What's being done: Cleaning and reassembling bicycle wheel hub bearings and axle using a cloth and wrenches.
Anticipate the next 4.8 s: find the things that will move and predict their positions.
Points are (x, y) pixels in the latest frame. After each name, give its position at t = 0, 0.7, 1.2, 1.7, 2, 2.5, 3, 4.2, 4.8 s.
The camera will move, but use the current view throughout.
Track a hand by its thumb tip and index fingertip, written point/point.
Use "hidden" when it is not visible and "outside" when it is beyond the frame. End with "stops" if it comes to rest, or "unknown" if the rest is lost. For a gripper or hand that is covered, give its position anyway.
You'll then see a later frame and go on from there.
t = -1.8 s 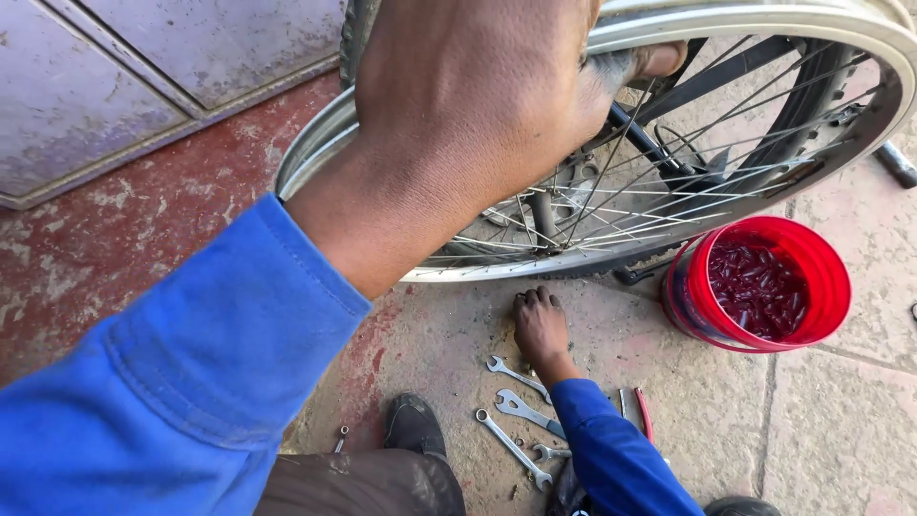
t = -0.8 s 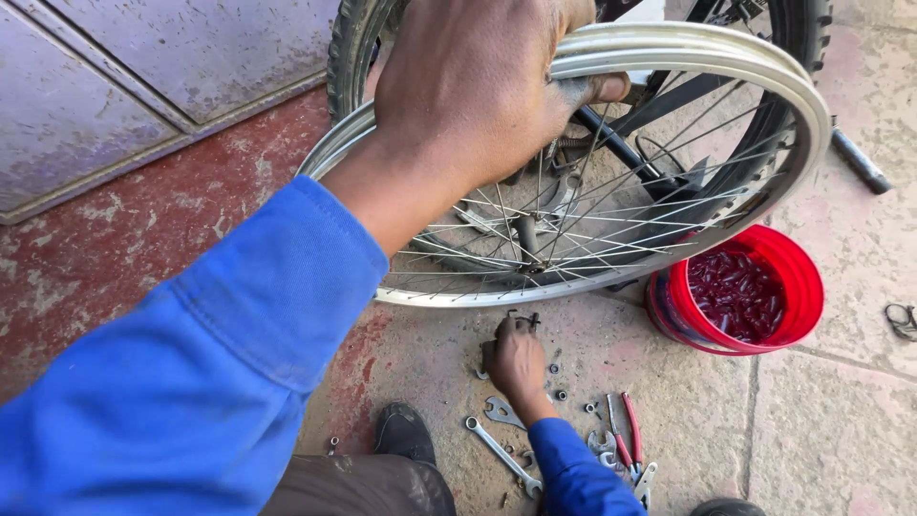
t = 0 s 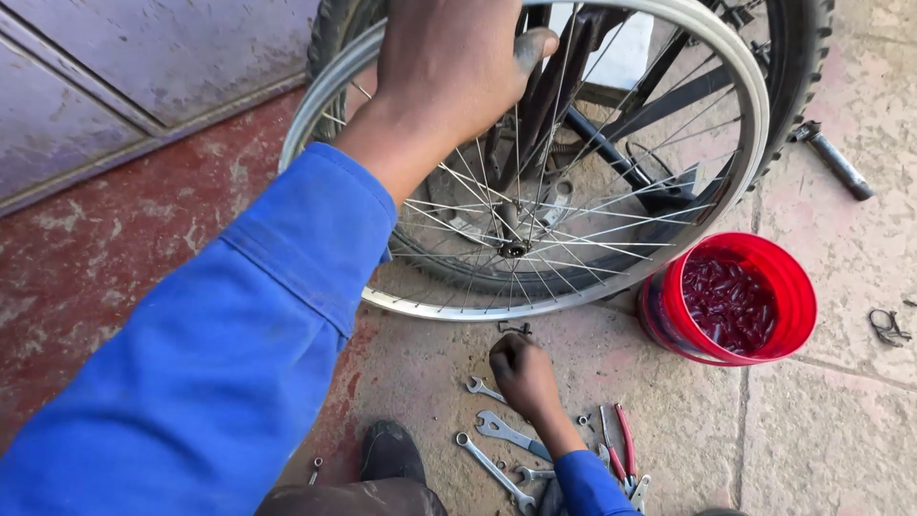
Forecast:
right hand: (499, 358)/(495, 359) (582, 343)/(576, 335) (609, 349)/(604, 344) (650, 372)/(640, 370) (624, 388)/(622, 386) (565, 348)/(567, 346) (579, 347)/(569, 346) (536, 368)/(538, 362) (560, 360)/(557, 354)

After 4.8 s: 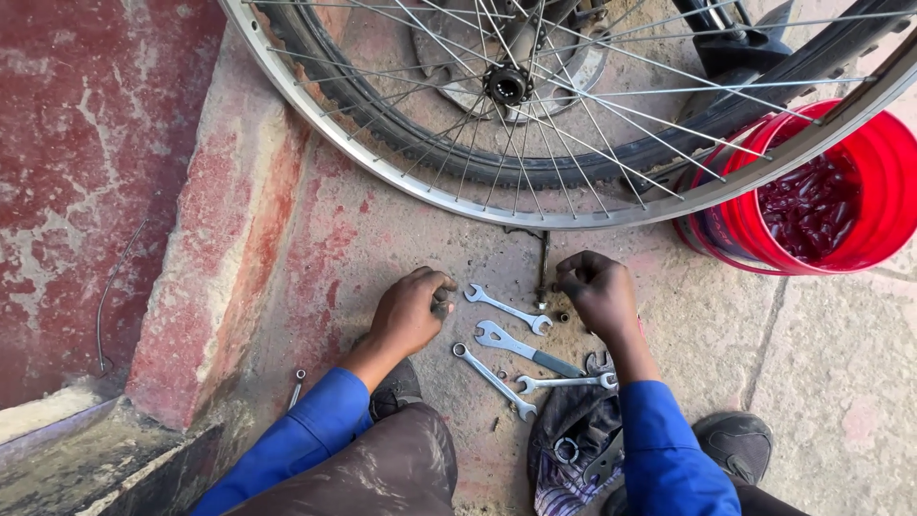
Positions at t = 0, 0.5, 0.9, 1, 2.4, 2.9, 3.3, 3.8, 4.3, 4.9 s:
small double open-end wrench: (509, 308) (499, 317) hidden hidden hidden hidden (496, 325) stops
left hand: (447, 308)/(451, 290) (463, 323)/(468, 314) (469, 294)/(479, 287) (470, 293)/(479, 286) (468, 291)/(470, 290) (467, 292)/(465, 287) (499, 287)/(494, 276) (493, 291)/(491, 276) (477, 318)/(484, 291) (462, 302)/(466, 288)
right hand: (560, 282)/(557, 274) (521, 303)/(520, 298) (522, 302)/(518, 307) (524, 301)/(519, 305) (504, 304)/(508, 301) (498, 305)/(509, 304) (521, 278)/(506, 281) (509, 278)/(514, 286) (517, 294)/(519, 296) (562, 257)/(548, 262)

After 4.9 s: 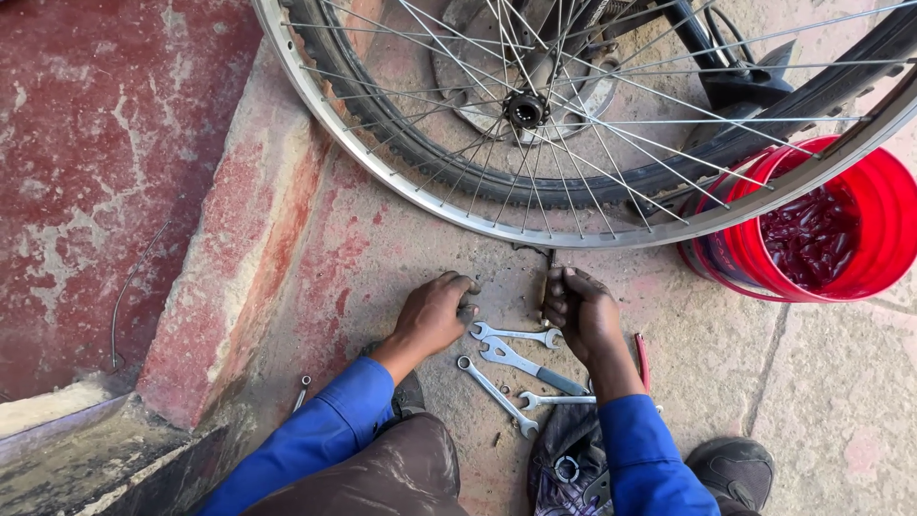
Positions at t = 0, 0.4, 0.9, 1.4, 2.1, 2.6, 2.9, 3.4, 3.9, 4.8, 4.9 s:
left hand: (467, 310)/(471, 297) (454, 314)/(460, 309) (448, 310)/(451, 305) (432, 311)/(434, 310) (427, 313)/(426, 311) (419, 301)/(420, 299) (410, 305)/(414, 300) (403, 321)/(415, 304) (339, 278)/(329, 273) (351, 285)/(331, 281) (340, 281)/(325, 282)
right hand: (567, 270)/(553, 275) (529, 304)/(534, 303) (521, 303)/(525, 302) (517, 270)/(517, 274) (503, 268)/(513, 267) (491, 283)/(492, 286) (460, 315)/(451, 314) (442, 341)/(442, 337) (434, 336)/(441, 334) (592, 291)/(580, 290) (616, 297)/(602, 297)

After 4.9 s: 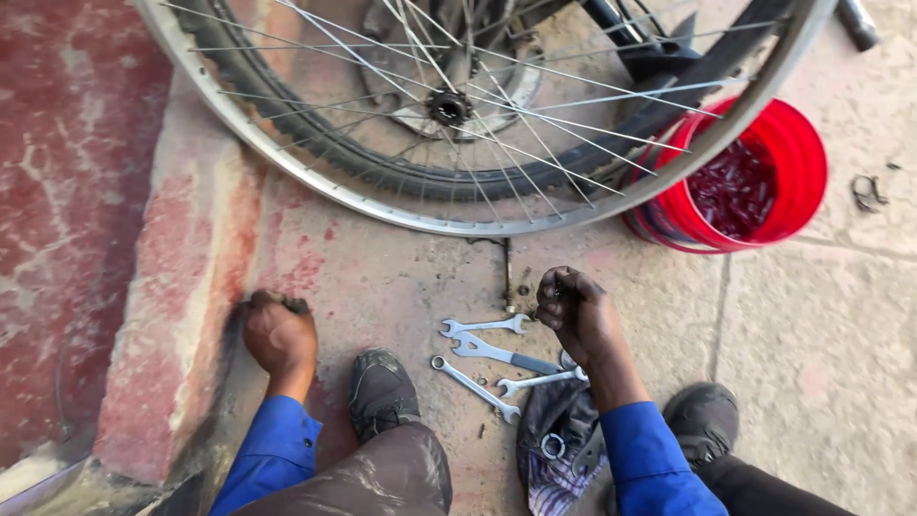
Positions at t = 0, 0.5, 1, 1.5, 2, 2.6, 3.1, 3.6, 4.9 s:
dirty purple striped cloth: (559, 447) (559, 447) (559, 447) (555, 461) (564, 457) (530, 375) (530, 362) (427, 293) (333, 251)
left hand: (294, 304)/(279, 308) (491, 293)/(495, 269) (513, 295)/(514, 282) (473, 311)/(475, 302) (468, 319)/(470, 306) (502, 404)/(508, 382) (509, 378)/(508, 360) (408, 274)/(400, 255) (265, 282)/(244, 281)
right hand: (562, 275)/(550, 278) (549, 269)/(524, 286) (518, 308)/(518, 324) (537, 402)/(539, 408) (528, 408)/(532, 410) (543, 385)/(545, 379) (532, 340)/(544, 337) (497, 232)/(505, 253) (463, 237)/(465, 237)

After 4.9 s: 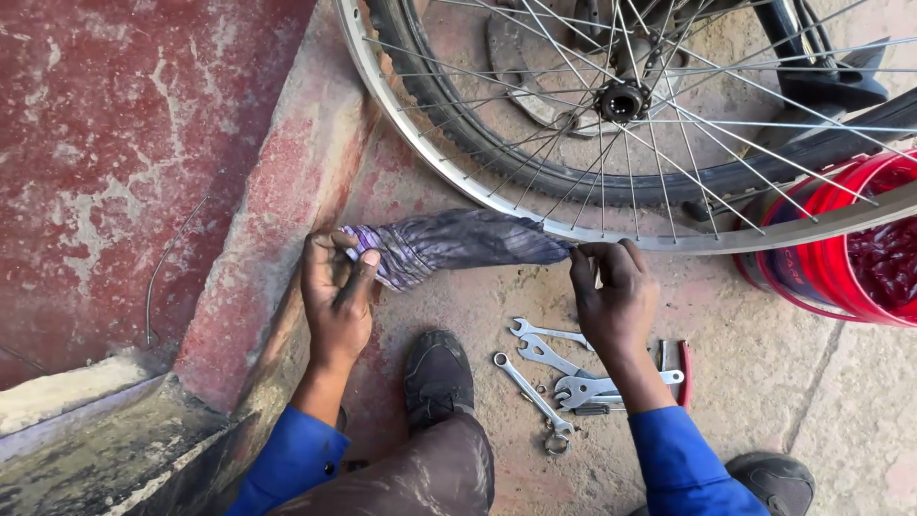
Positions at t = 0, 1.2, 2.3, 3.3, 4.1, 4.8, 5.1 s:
dirty purple striped cloth: (456, 244) (468, 280) (454, 265) (479, 288) (483, 285) stops
left hand: (375, 256)/(356, 251) (441, 276)/(431, 265) (393, 258)/(389, 279) (405, 277)/(392, 280) (460, 288)/(463, 268) (424, 265)/(399, 237) (424, 267)/(405, 239)
right hand: (578, 255)/(581, 255) (512, 264)/(524, 254) (513, 280)/(527, 279) (524, 306)/(533, 313) (522, 240)/(493, 256) (534, 245)/(506, 254) (544, 283)/(555, 268)

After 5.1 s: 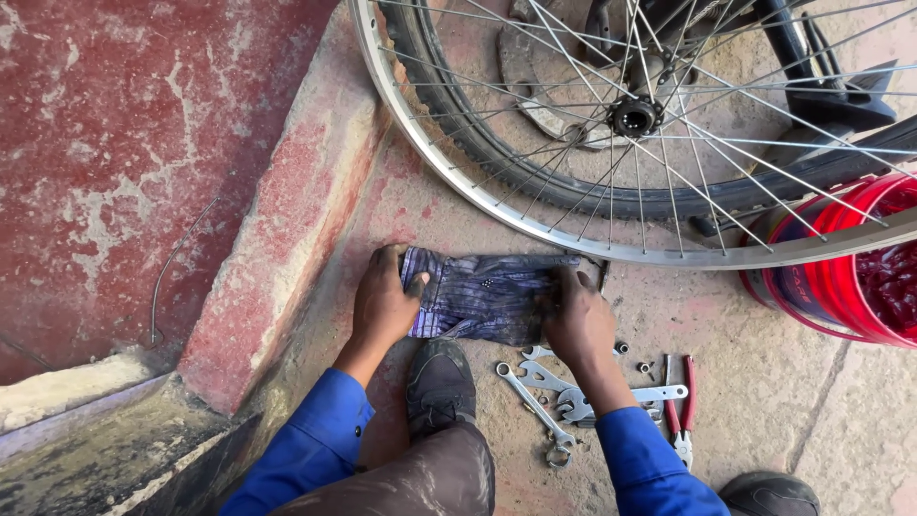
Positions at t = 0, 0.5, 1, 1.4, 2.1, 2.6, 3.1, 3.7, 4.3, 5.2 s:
dirty purple striped cloth: (484, 297) (492, 299) (518, 315) stops
left hand: (423, 278)/(404, 249) (424, 281)/(409, 247) (438, 262)/(425, 233) (554, 186)/(600, 194) (552, 144)/(614, 142) (569, 163)/(614, 153) (581, 158)/(615, 147) (581, 155)/(622, 148) (578, 163)/(618, 152) (575, 160)/(612, 145)
right hand: (543, 298)/(553, 283) (565, 294)/(567, 290) (592, 250)/(592, 237) (611, 194)/(644, 140) (612, 198)/(640, 135) (596, 239)/(617, 194) (599, 192)/(639, 142) (612, 213)/(641, 143) (614, 203)/(629, 146) (615, 201)/(627, 140)

